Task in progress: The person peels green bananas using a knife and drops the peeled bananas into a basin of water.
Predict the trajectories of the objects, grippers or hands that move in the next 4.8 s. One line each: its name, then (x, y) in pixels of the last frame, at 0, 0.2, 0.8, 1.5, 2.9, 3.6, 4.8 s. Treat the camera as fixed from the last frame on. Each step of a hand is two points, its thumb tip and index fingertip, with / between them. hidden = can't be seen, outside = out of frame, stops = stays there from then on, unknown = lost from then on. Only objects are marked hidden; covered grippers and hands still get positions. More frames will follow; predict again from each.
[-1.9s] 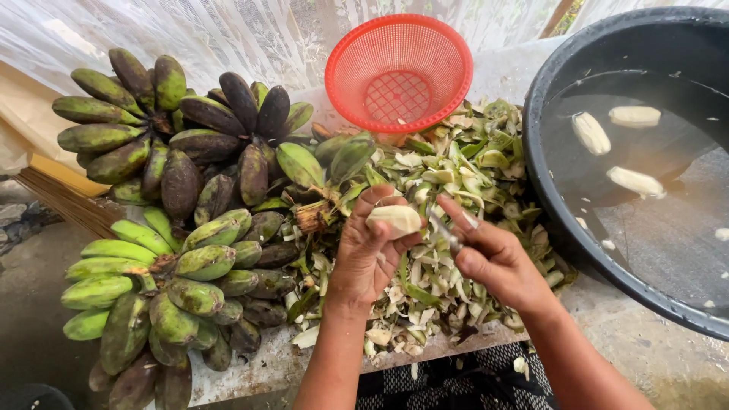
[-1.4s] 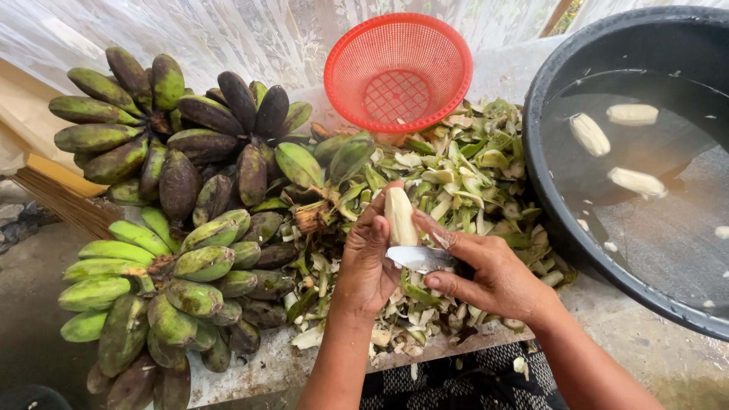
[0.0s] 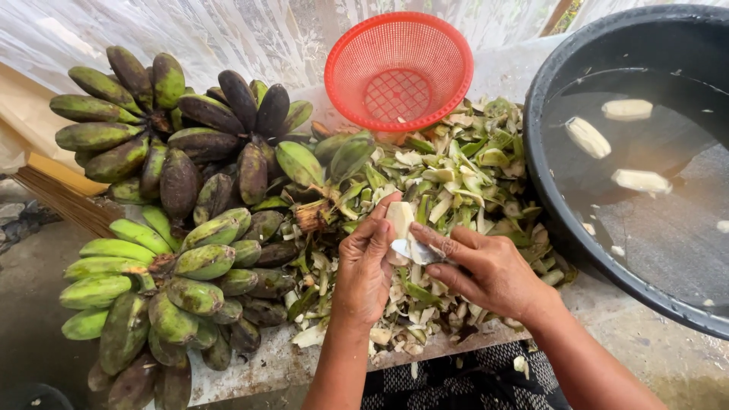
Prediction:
kitchen knife: (419, 252) (421, 245) (453, 216) (415, 249) (419, 250) (413, 257) (437, 220)
peeled banana: (400, 229) (397, 229) (393, 220) (396, 219) (396, 218) (396, 219) (410, 245)
left hand: (381, 225)/(394, 206) (386, 225)/(396, 195) (370, 218)/(396, 194) (378, 223)/(390, 194) (375, 219)/(386, 192) (372, 219)/(395, 199) (387, 240)/(410, 221)
right hand: (430, 275)/(414, 225) (432, 268)/(415, 223) (456, 240)/(447, 194) (427, 270)/(410, 228) (425, 263)/(411, 217) (422, 274)/(408, 222) (439, 239)/(430, 202)

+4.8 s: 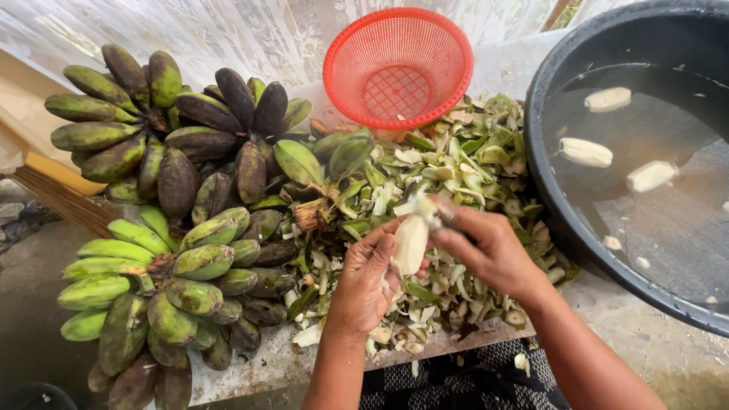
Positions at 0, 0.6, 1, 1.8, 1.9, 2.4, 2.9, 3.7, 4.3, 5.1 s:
kitchen knife: (437, 219) (428, 233) (436, 246) (439, 228) (427, 254) (448, 208) (423, 251) (419, 253) (419, 252) (432, 241)
peeled banana: (410, 244) (407, 235) (403, 237) (395, 216) (394, 214) (394, 216) (397, 218) (394, 224) (394, 219) (399, 228)
left hand: (386, 238)/(409, 220) (386, 232)/(408, 212) (375, 228)/(401, 214) (386, 219)/(390, 194) (384, 217)/(389, 189) (374, 214)/(387, 186) (380, 218)/(387, 188) (374, 227)/(385, 198) (379, 223)/(389, 186) (388, 240)/(393, 196)
right hand: (439, 238)/(430, 200) (433, 250)/(427, 200) (441, 264)/(428, 215) (442, 253)/(441, 204) (433, 270)/(426, 206) (451, 232)/(446, 196) (429, 270)/(414, 226) (429, 269)/(411, 226) (430, 271)/(413, 224) (435, 256)/(422, 210)

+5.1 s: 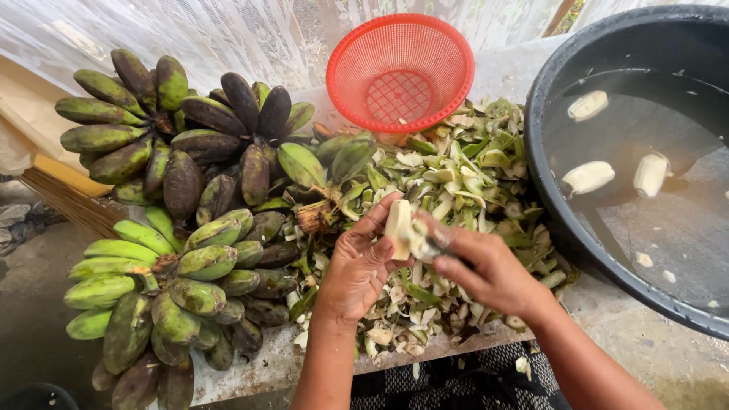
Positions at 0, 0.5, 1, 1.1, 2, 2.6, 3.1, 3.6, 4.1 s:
kitchen knife: (432, 243) (437, 237) (433, 211) (448, 192) (478, 267) (491, 262) (470, 221) (433, 160) (455, 196)
peeled banana: (399, 229) (400, 233) (406, 244) (408, 243) (431, 231) (570, 155) (567, 163) stops
small green banana cluster with stalk: (325, 184) (325, 184) (325, 184) (325, 184) (325, 184) (325, 184) (340, 183) (366, 201) (361, 194)
single green banana: hidden hidden hidden hidden hidden hidden hidden (351, 169) (390, 171)
left hand: (388, 241)/(394, 198) (401, 257)/(399, 206) (408, 268)/(403, 218) (412, 271)/(405, 222) (437, 251)/(431, 213) (545, 150)/(573, 123) (366, 177)/(357, 143) (379, 252)/(387, 204) (289, 174)/(290, 150)
right hand: (435, 257)/(422, 212) (439, 251)/(427, 202) (442, 227)/(434, 207) (454, 209)/(448, 219) (470, 210)/(440, 235) (483, 197)/(459, 210) (460, 187)/(434, 162) (413, 190)/(411, 158) (413, 214)/(429, 187)

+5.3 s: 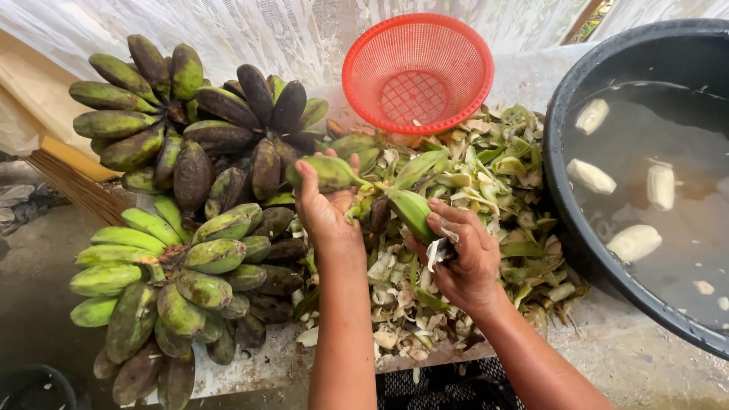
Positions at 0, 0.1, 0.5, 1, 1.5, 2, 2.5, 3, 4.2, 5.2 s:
kitchen knife: (440, 244) (446, 242) (479, 220) (517, 186) (449, 300) (483, 234) (576, 171) (497, 248) (436, 254) (517, 231)
small green banana cluster with stalk: (374, 191) (368, 190) (379, 237) (386, 238) (368, 238) (383, 229) (359, 216) (337, 221) stops
single green banana: (419, 169) (409, 161) (431, 197) (452, 193) (411, 238) (431, 219) (486, 144) (456, 209) (432, 223) (372, 208)
left hand: (297, 165)/(305, 158) (290, 169)/(295, 156) (274, 244)/(317, 206) (352, 267)/(340, 157) (343, 180)/(335, 176) (370, 182)/(349, 184) (344, 182)/(323, 179) (467, 241)/(454, 203) (436, 253)/(423, 205) (358, 206)/(373, 185)
right hand: (411, 240)/(433, 218) (414, 245)/(437, 218) (468, 194)/(447, 163) (450, 213)/(468, 163) (404, 273)/(423, 256) (423, 243)/(450, 212) (502, 201)/(540, 165) (499, 212)/(491, 189) (453, 273)/(442, 225) (542, 193)/(481, 187)

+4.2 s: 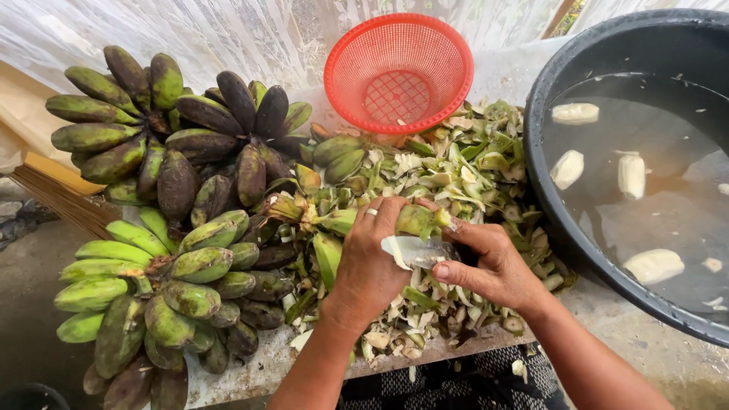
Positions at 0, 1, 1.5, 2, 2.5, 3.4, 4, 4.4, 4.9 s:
kitchen knife: (419, 252) (498, 224) (448, 227) (408, 230) (423, 215) (451, 226) (482, 209) (402, 252) (401, 239)
single green banana: (415, 221) (353, 208) (389, 217) (388, 205) (394, 213) (397, 233) (366, 217) (373, 207) (380, 210)
left hand: (421, 251)/(405, 203) (339, 207)/(354, 185) (367, 213)/(384, 193) (360, 204)/(385, 189) (375, 222)/(386, 192) (384, 229)/(404, 209) (343, 210)/(365, 185) (348, 203)/(365, 185) (352, 209)/(361, 185)
right hand: (436, 270)/(425, 222) (521, 185)/(461, 182) (457, 210)/(447, 201) (425, 256)/(425, 203) (431, 242)/(423, 212) (453, 218)/(447, 217) (476, 213)/(487, 157) (410, 280)/(407, 205) (408, 265)/(407, 216)

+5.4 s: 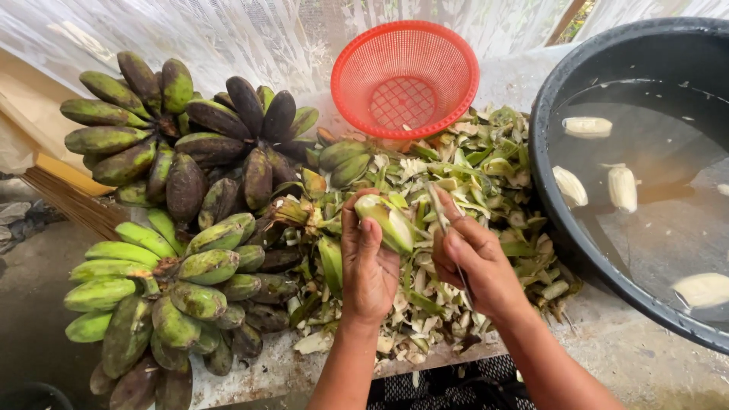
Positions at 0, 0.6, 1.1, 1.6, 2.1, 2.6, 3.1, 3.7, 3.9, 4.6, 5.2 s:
kitchen knife: (450, 241) (409, 236) (440, 246) (475, 188) (408, 264) (448, 261) (413, 250) (433, 263) (488, 228) (396, 263) (413, 245)
single green banana: (385, 223) (397, 226) (404, 239) (376, 221) (383, 222) (398, 235) (398, 224) (392, 228) (371, 228) (375, 217) (381, 223)
left hand: (367, 219)/(372, 194) (395, 236)/(392, 208) (393, 242)/(394, 211) (341, 216)/(365, 184) (349, 217)/(374, 190) (372, 227)/(384, 197) (370, 226)/(390, 192) (395, 236)/(390, 202) (339, 224)/(366, 192) (337, 203)/(372, 184) (344, 210)/(374, 186)
right hand: (442, 239)/(426, 198) (418, 256)/(412, 214) (443, 236)/(426, 233) (474, 218)/(480, 190) (416, 290)/(409, 225) (447, 241)/(428, 235) (427, 277)/(421, 249) (435, 230)/(424, 240) (494, 187)/(454, 176) (403, 289)/(403, 214) (424, 267)/(409, 225)

